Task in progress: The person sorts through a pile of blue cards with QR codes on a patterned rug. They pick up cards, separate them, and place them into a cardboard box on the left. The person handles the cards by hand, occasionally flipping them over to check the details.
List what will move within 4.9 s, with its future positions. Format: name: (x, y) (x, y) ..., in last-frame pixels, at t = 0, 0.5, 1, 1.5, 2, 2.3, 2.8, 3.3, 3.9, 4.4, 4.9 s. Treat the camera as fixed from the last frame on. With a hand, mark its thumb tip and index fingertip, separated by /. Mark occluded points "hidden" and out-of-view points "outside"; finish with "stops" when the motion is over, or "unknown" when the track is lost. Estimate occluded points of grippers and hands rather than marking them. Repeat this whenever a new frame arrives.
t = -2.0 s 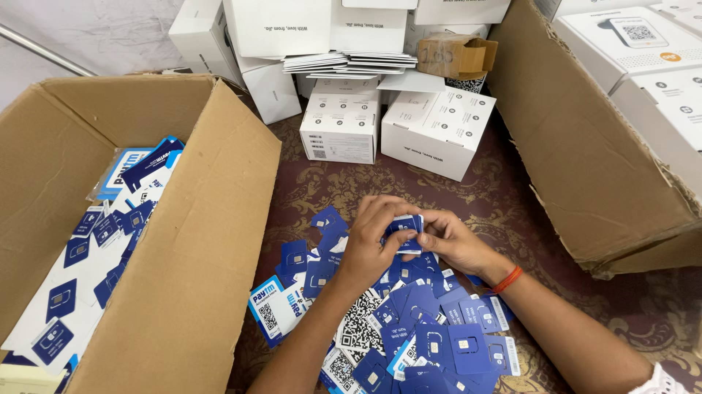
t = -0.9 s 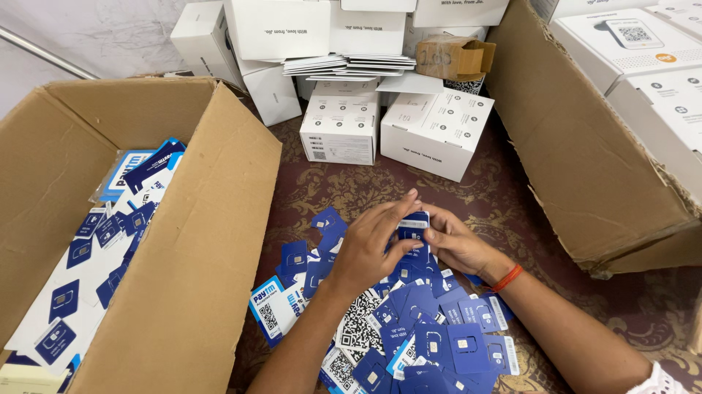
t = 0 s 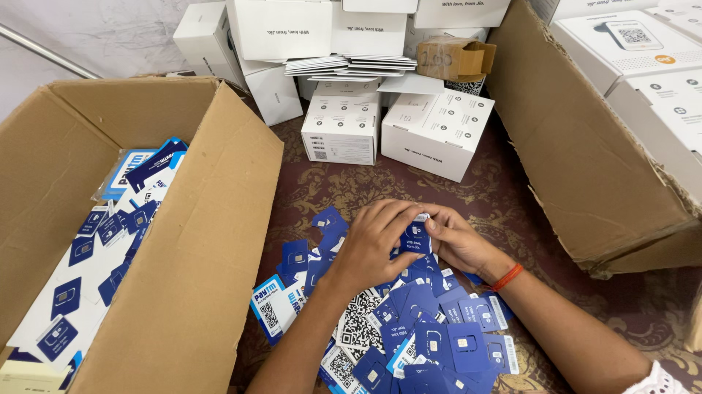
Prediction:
stack of blue SIM cards: (414, 236) (154, 164) hidden hidden hidden hidden hidden hidden hidden hidden hidden
blue SIM card: (328, 220) (328, 220) (328, 220) (332, 221) (341, 223) (342, 218) (344, 219) (355, 210) hidden hidden hidden
stack of blue SIM cards: hidden hidden hidden hidden (391, 230) (395, 227) (394, 230) (395, 227) (397, 224) (401, 221) (401, 219)
left hand: (420, 258)/(419, 208) (191, 182)/(93, 146) (325, 220)/(316, 186) (325, 231)/(319, 209) (334, 234)/(330, 223) (335, 227)/(330, 209) (350, 229)/(329, 213) (355, 214)/(340, 201) (138, 167)/(144, 151) (379, 296)/(385, 245) (377, 239)/(369, 233)
right hand: (429, 221)/(401, 214) (435, 212)/(391, 209) (409, 232)/(387, 214) (391, 256)/(371, 227) (400, 236)/(391, 216) (404, 228)/(403, 221) (403, 231)/(399, 223) (405, 229)/(401, 221) (406, 227)/(409, 222) (412, 224)/(403, 206) (413, 226)/(407, 213)

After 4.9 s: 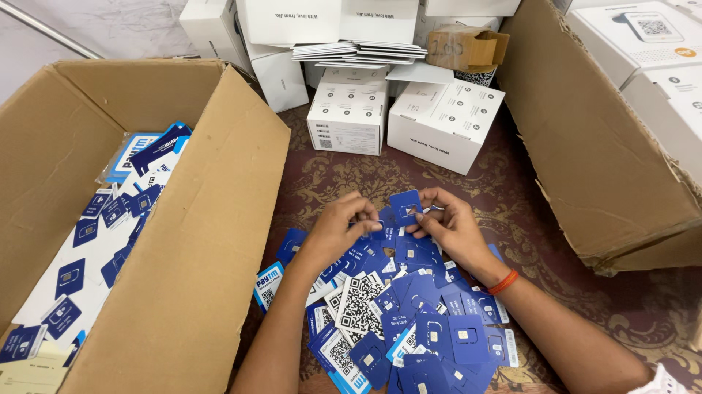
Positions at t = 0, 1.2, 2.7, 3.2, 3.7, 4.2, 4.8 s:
stack of blue SIM cards: (406, 208) (397, 211) (405, 205) (411, 210) (406, 209) (374, 193) (379, 197)
left hand: (381, 227)/(373, 221) (387, 208)/(390, 199) (390, 210)/(389, 200) (402, 216)/(405, 204) (395, 211)/(397, 202) (366, 196)/(367, 189) (373, 197)/(374, 190)
right hand: (418, 216)/(412, 202) (409, 229)/(404, 209) (418, 210)/(425, 192) (403, 232)/(415, 187) (404, 232)/(411, 183) (405, 267)/(397, 225) (405, 260)/(412, 236)

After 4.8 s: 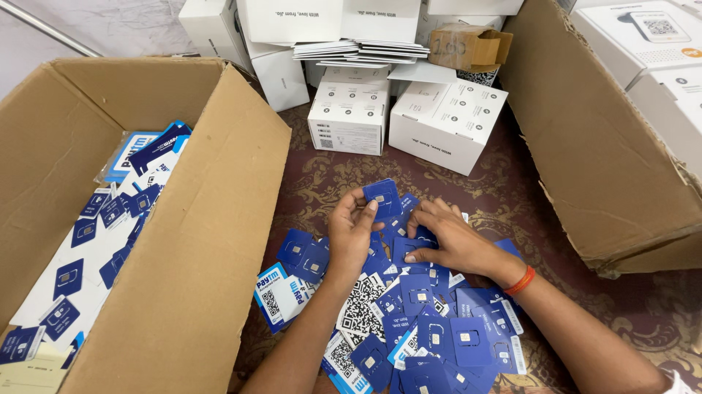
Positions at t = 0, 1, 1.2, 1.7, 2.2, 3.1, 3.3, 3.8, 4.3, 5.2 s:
stack of blue SIM cards: (382, 199) (386, 201) (390, 205) (394, 207) (405, 209) (425, 207) (427, 206) (426, 208) stops
left hand: (375, 199)/(376, 192) (379, 202)/(380, 193) (382, 208)/(377, 187) (389, 212)/(383, 196) (398, 211)/(389, 195) (386, 214)/(376, 198) (393, 245)/(364, 215) (374, 280)/(362, 238) (390, 321)/(400, 233) (407, 285)/(416, 250)
right hand: (408, 263)/(416, 240) (416, 241)/(416, 202) (419, 230)/(427, 194) (419, 217)/(438, 187) (410, 242)/(406, 201) (424, 231)/(421, 179) (425, 224)/(422, 177) (422, 231)/(419, 181) stops

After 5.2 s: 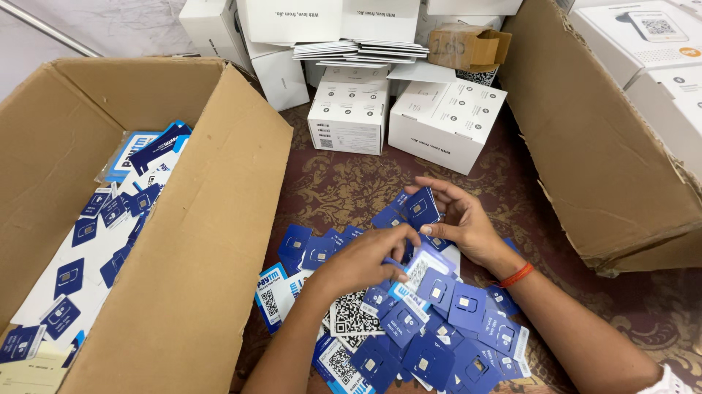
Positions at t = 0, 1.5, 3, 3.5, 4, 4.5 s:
stack of blue SIM cards: (422, 209) (414, 214) (412, 215) (207, 159) hidden hidden
pile of blue SIM cards and QR cards: (399, 306) (399, 306) (399, 306) (400, 306) (403, 306) (388, 279)
left hand: (406, 283)/(415, 248) (398, 216)/(394, 209) (418, 227)/(405, 199) (238, 173)/(189, 143) (379, 235)/(372, 200) (483, 360)/(502, 326)
right hand: (422, 232)/(416, 180) (421, 238)/(413, 185) (407, 246)/(405, 194) (395, 267)/(384, 213) (425, 220)/(412, 193) (474, 186)/(441, 178)

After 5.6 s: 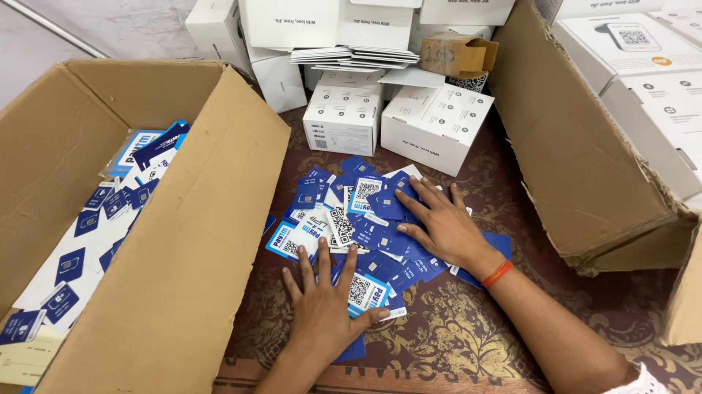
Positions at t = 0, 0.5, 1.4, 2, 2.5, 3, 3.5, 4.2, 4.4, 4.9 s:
stack of blue SIM cards: hidden hidden (402, 204) (396, 205) (395, 212) (391, 211) (398, 213) (395, 215) stops
left hand: (389, 314)/(353, 247) (396, 252)/(366, 206) (385, 242)/(379, 202) (387, 214)/(385, 207) (388, 213)/(389, 210) (383, 206)/(386, 192) (396, 226)/(397, 195) (389, 213)/(399, 207) (382, 206)/(395, 209) (376, 212)/(389, 218)
right hand: (399, 229)/(398, 192) (404, 226)/(400, 197) (402, 221)/(407, 174) (399, 233)/(399, 182) (397, 239)/(398, 192) (400, 238)/(397, 193) (402, 231)/(403, 182) (403, 235)/(404, 189) stops

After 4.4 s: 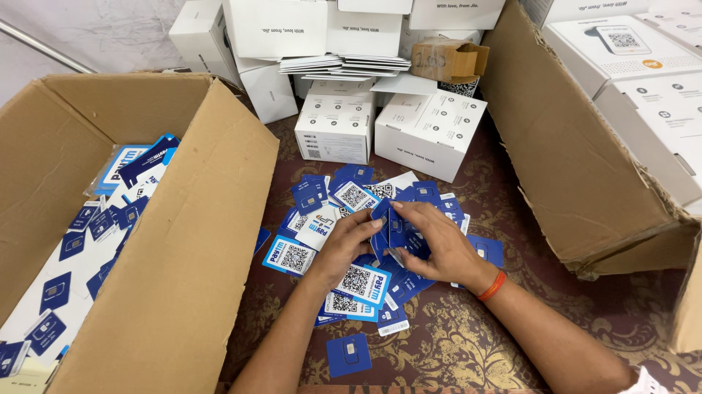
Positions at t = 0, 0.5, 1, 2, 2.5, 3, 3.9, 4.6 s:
left hand: (377, 220)/(390, 222) (372, 225)/(385, 231) (376, 218)/(386, 236) (379, 221)/(388, 238) (373, 218)/(388, 234) (375, 217)/(392, 234) (369, 212)/(387, 212) (366, 209)/(381, 193)
right hand: (400, 252)/(396, 204) (400, 247)/(400, 204) (392, 258)/(389, 210) (389, 253)/(393, 207) (393, 258)/(388, 215) (409, 236)/(390, 206) (384, 260)/(375, 217) (387, 258)/(376, 221)

